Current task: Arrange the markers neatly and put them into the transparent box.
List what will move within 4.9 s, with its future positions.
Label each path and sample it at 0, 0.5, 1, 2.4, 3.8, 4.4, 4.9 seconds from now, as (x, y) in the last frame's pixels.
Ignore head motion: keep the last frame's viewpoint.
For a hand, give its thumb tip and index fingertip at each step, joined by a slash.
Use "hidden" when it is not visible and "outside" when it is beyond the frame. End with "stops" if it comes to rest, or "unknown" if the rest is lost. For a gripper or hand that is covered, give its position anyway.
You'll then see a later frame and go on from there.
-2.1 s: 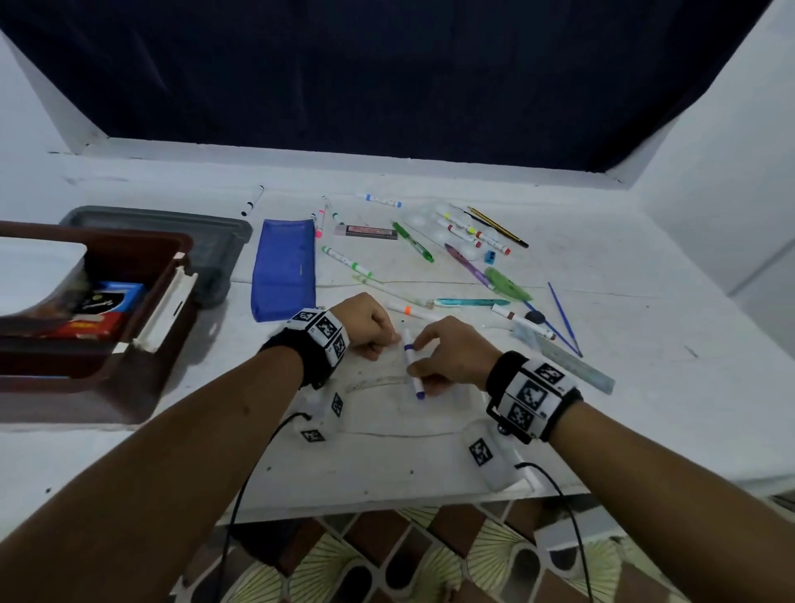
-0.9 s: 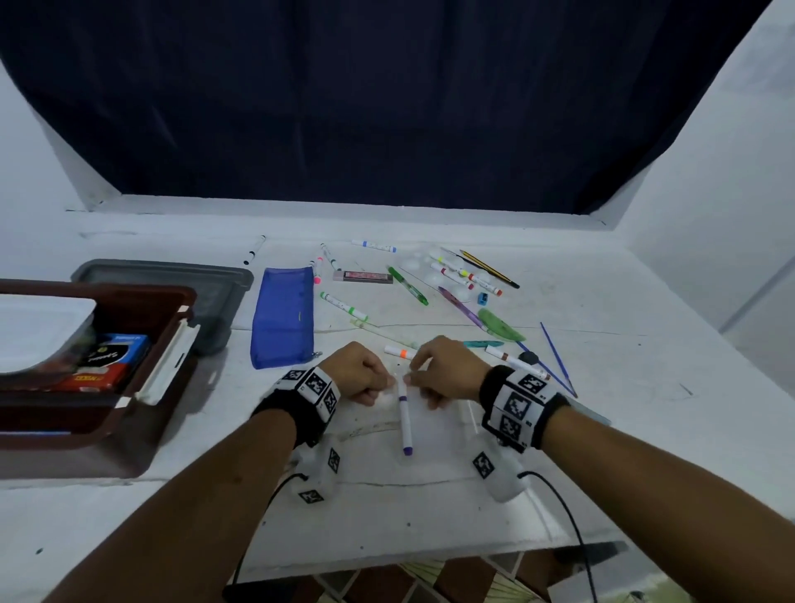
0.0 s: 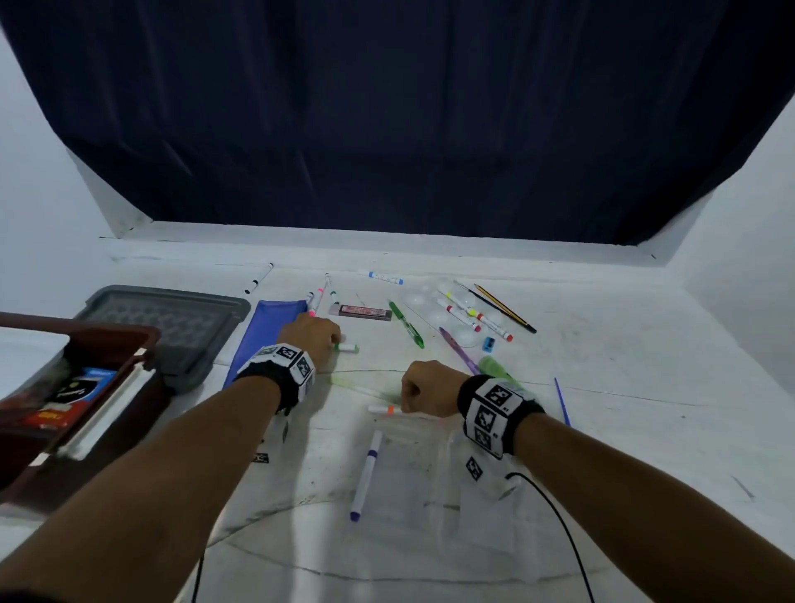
light green-capped marker: (342, 347) (375, 412) (391, 478) (373, 466) stops
orange-capped marker: (390, 409) (423, 407) (431, 478) (408, 468) (403, 465) (386, 466) (386, 466)
left hand: (332, 340)/(337, 342) (376, 405)/(385, 361) (391, 453)/(387, 450) (367, 449)/(362, 433) (346, 453)/(341, 439) (306, 377)/(303, 384) (306, 282)/(312, 287)
right hand: (405, 406)/(410, 408) (420, 402)/(432, 420) (430, 466)/(434, 494) (377, 472)/(405, 474) (366, 497)/(390, 493) (353, 387)/(361, 398) (386, 276)/(395, 281)

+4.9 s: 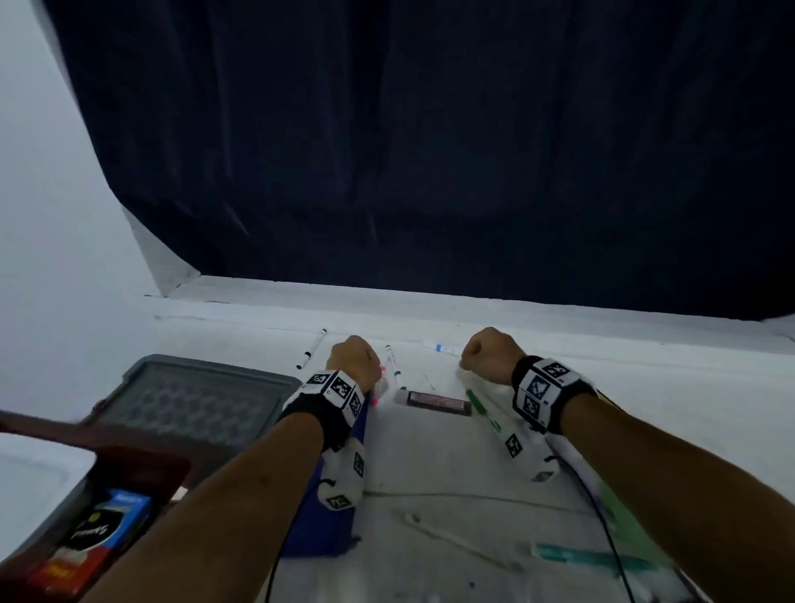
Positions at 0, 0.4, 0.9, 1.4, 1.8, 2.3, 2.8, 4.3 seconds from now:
pink-capped marker: (379, 379) (379, 377) (392, 358) (418, 508) outside outside outside outside
light blue-capped marker: (445, 349) (446, 351) (463, 356) (493, 520) outside outside outside outside
left hand: (370, 365)/(376, 369) (385, 376)/(369, 370) (387, 359)/(387, 364) (415, 517)/(413, 523) outside outside outside outside
right hand: (467, 362)/(475, 366) (459, 367)/(464, 363) (477, 369)/(468, 364) (502, 553)/(509, 569) outside outside outside outside

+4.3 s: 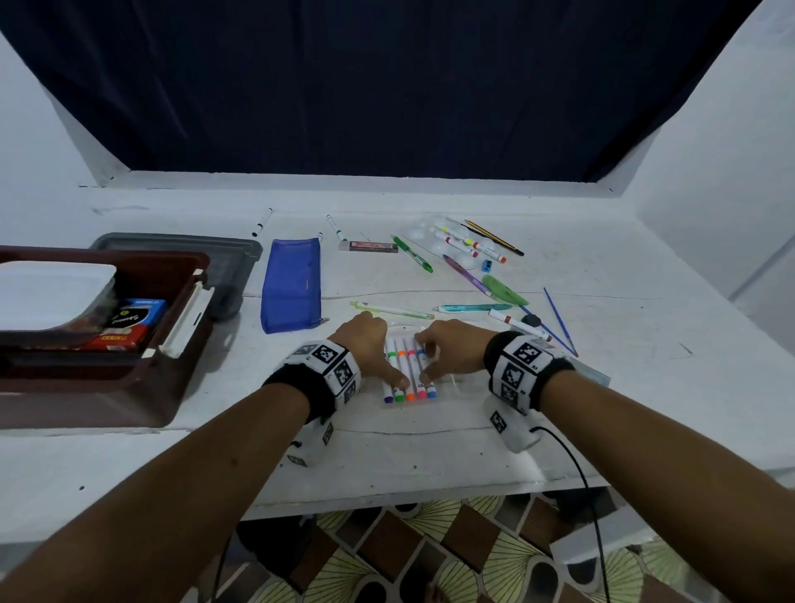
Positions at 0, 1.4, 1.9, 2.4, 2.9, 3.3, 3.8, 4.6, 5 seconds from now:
black-capped marker: (262, 223) (262, 223) (268, 213) (295, 210) (379, 262) (428, 345) (428, 362) (428, 364) (429, 370)
dark green-capped marker: (335, 228) (335, 228) (335, 220) (356, 204) (426, 259) (475, 335) (474, 367) (463, 369) (465, 369)
left hand: (411, 382)/(384, 351) (334, 257)/(337, 264) (266, 219)/(260, 219) (287, 190)/(275, 196) (379, 224)/(372, 227) (435, 318)/(428, 316) (442, 342)/(430, 334) (438, 344)/(424, 325) (440, 350)/(430, 338)
right hand: (417, 382)/(426, 359) (376, 259)/(381, 257) (333, 234)/(347, 224) (368, 207)/(374, 217) (431, 244)/(440, 251) (467, 306)/(474, 320) (457, 342)/(470, 332) (447, 346)/(462, 335) (448, 345)/(463, 339)

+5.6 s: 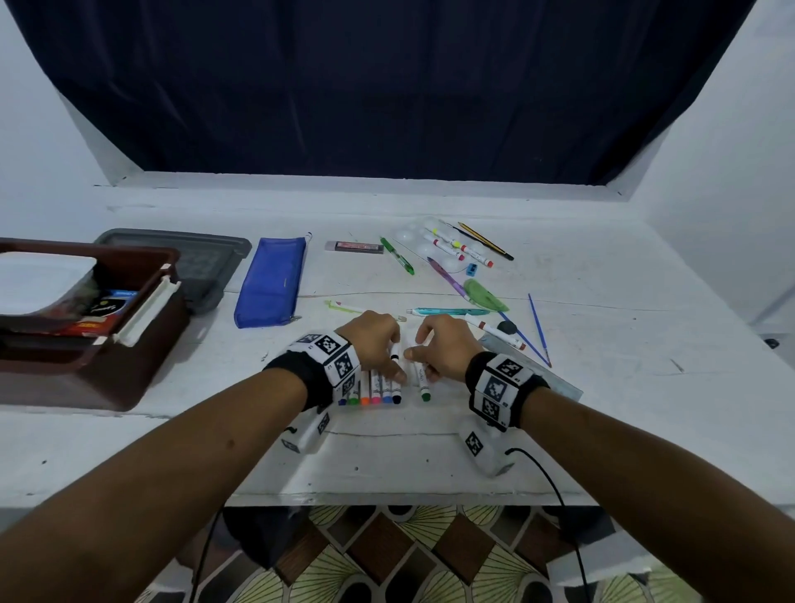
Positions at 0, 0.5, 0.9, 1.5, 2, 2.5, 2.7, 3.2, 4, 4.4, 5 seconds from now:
brown-capped marker: (497, 333) (497, 333) (497, 333) (497, 333) (494, 328) (492, 323) (486, 311) (517, 284) (530, 268) (505, 280) (451, 364)
crimson-capped marker: (445, 247) (445, 247) (445, 247) (445, 247) (445, 247) (445, 247) (445, 247) (445, 247) (459, 246) (446, 256) (430, 346)
left hand: (406, 378)/(394, 339) (409, 381)/(392, 344) (407, 381)/(392, 348) (405, 379)/(387, 356) (401, 336)/(396, 329) (407, 331)/(405, 327) (416, 323)/(409, 323) (443, 253)/(451, 257) (443, 248)/(456, 248) (437, 257)/(452, 261) (440, 354)/(431, 326)
right hand: (405, 353)/(419, 343) (413, 375)/(414, 345) (414, 377)/(414, 335) (416, 375)/(420, 356) (482, 315)/(481, 318) (477, 325)/(489, 321) (477, 309)/(491, 313) (512, 284)/(509, 280) (524, 272)/(519, 269) (501, 282)/(495, 277) (446, 359)/(457, 362)

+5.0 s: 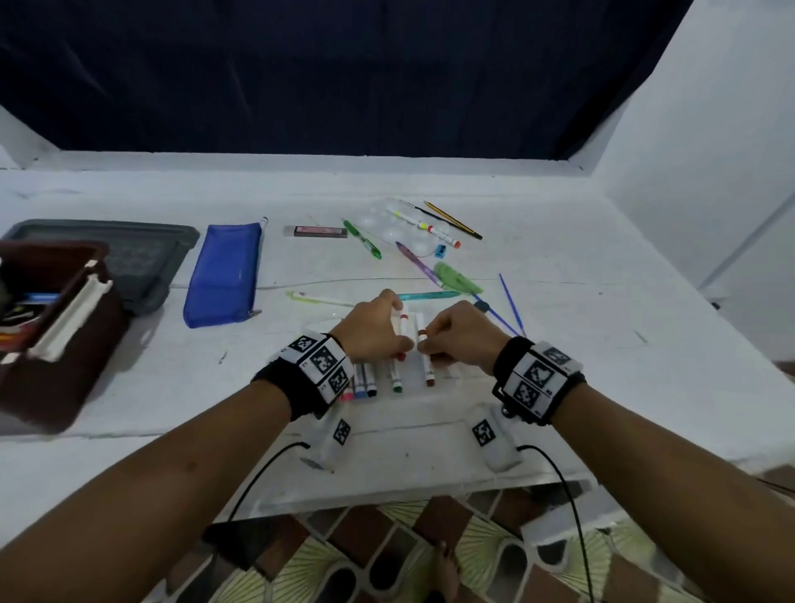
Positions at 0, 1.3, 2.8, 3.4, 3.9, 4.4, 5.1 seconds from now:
brown-capped marker: (425, 352) (416, 362) stops
crimson-capped marker: (402, 334) (404, 361) (402, 368) stops
yellow-capped marker: (406, 219) (406, 219) (406, 219) (425, 223) (420, 233) (416, 317) (420, 350)
red-capped marker: (440, 235) (440, 235) (440, 235) (454, 231) (453, 248) (438, 326) (434, 353)
left hand: (413, 342)/(402, 313) (411, 370)/(393, 337) (398, 240)/(397, 248) (426, 216)/(409, 215) (408, 237)/(406, 239) (415, 328)/(406, 335) (432, 361)/(416, 319)
right hand: (420, 346)/(430, 349) (414, 366)/(410, 335) (459, 226)/(458, 235) (463, 239)/(468, 245) (459, 254)/(464, 260) (445, 332)/(452, 336) (438, 366)/(444, 351)

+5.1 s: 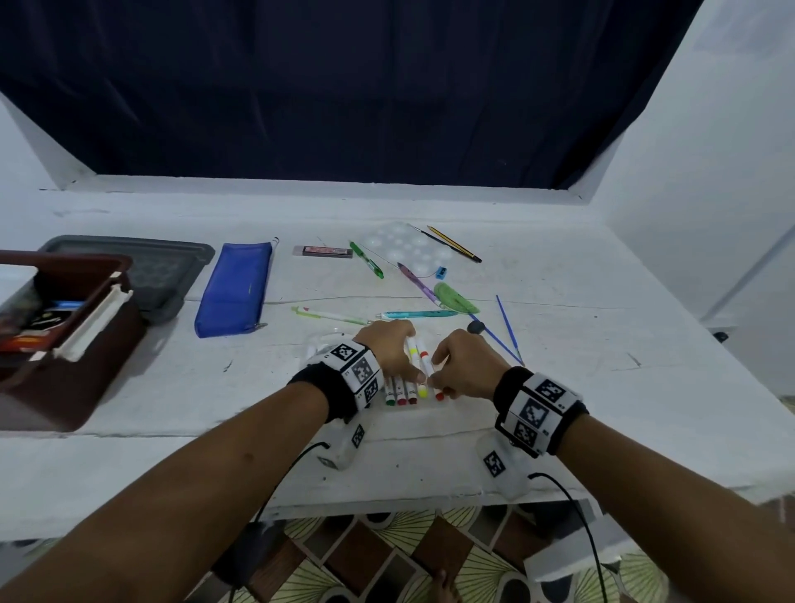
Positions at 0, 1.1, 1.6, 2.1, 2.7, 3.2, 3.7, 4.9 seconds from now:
dark blue-capped marker: (275, 244) (275, 244) (275, 244) (275, 244) (275, 244) (275, 244) (261, 272) (437, 365)
blue pencil pouch: (235, 288) (235, 288) (235, 288) (235, 288) (235, 288) (203, 273) (198, 267) (204, 289)
left hand: (426, 376)/(413, 335) (423, 388)/(407, 341) (420, 388)/(408, 333) (417, 389)/(409, 354) (306, 305)/(298, 301) (235, 306)/(222, 303) (230, 307)/(225, 303) (376, 403)/(369, 339)
right hand: (432, 381)/(439, 367) (428, 379)/(438, 373) (445, 368)/(431, 345) (439, 372)/(425, 361) (380, 304)/(376, 298) (277, 259)/(269, 255) (274, 260)/(272, 262) (429, 365)/(440, 357)

